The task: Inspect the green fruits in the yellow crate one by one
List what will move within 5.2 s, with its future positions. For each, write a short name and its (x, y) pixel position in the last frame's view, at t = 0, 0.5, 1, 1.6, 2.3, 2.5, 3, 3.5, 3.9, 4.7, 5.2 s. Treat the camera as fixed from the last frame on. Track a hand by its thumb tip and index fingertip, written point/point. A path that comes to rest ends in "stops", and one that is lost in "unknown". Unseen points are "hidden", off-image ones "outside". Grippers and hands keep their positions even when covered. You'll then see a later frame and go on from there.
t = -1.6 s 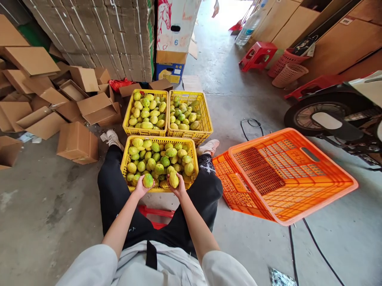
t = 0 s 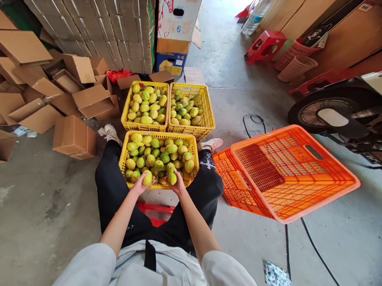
left hand: (148, 173)/(149, 171) (145, 172)/(148, 170) (146, 172)/(150, 172) (147, 173)/(149, 170) (144, 171)/(147, 170) (145, 172)/(147, 171) (142, 172)/(147, 170) (143, 171)/(145, 169) (140, 172)/(145, 169) (143, 171)/(147, 171) (138, 169)/(144, 168)

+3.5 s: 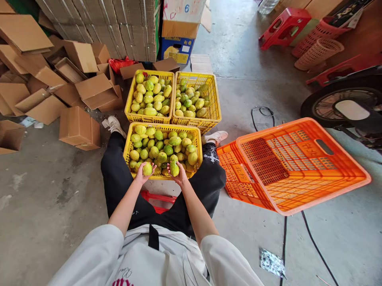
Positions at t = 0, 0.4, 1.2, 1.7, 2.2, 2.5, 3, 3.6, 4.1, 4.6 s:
round green lemon: (147, 169) (149, 167) (149, 169) (147, 166) (149, 168) (151, 170) (152, 169) (155, 168) (157, 156) hidden
oval yellow-green lemon: (174, 169) (175, 168) (174, 169) (175, 165) (170, 167) (169, 111) hidden hidden hidden hidden
left hand: (147, 162)/(149, 161) (144, 164)/(149, 161) (147, 163)/(151, 162) (143, 161)/(148, 160) (147, 162)/(150, 162) (150, 162)/(152, 164) (149, 163)/(153, 162) (153, 163)/(158, 162) (157, 150)/(159, 152) (172, 93)/(179, 91)
right hand: (176, 162)/(173, 162) (179, 162)/(174, 161) (176, 161)/(172, 163) (179, 161)/(172, 159) (170, 164)/(169, 165) (170, 107)/(169, 106) (183, 168)/(181, 160) (179, 171)/(177, 168) (179, 170)/(179, 166) (177, 170)/(179, 165)

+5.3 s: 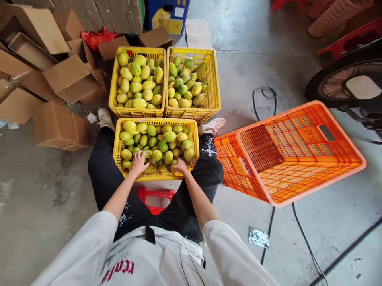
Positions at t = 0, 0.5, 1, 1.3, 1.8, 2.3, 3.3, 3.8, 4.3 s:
left hand: (150, 164)/(148, 154) (151, 159)/(149, 150) (151, 162)/(150, 162) (151, 167)/(149, 162) (150, 165)/(147, 161) (151, 169)/(149, 162) (147, 178)/(144, 170) (148, 177)/(143, 170) (157, 167)/(154, 165)
right hand: (170, 167)/(174, 160) (168, 166)/(170, 160) (165, 168)/(166, 160) (160, 173)/(161, 164) (156, 169)/(159, 162) (156, 173)/(158, 162) (161, 172)/(160, 167) (154, 168)/(156, 166) (161, 166)/(161, 162)

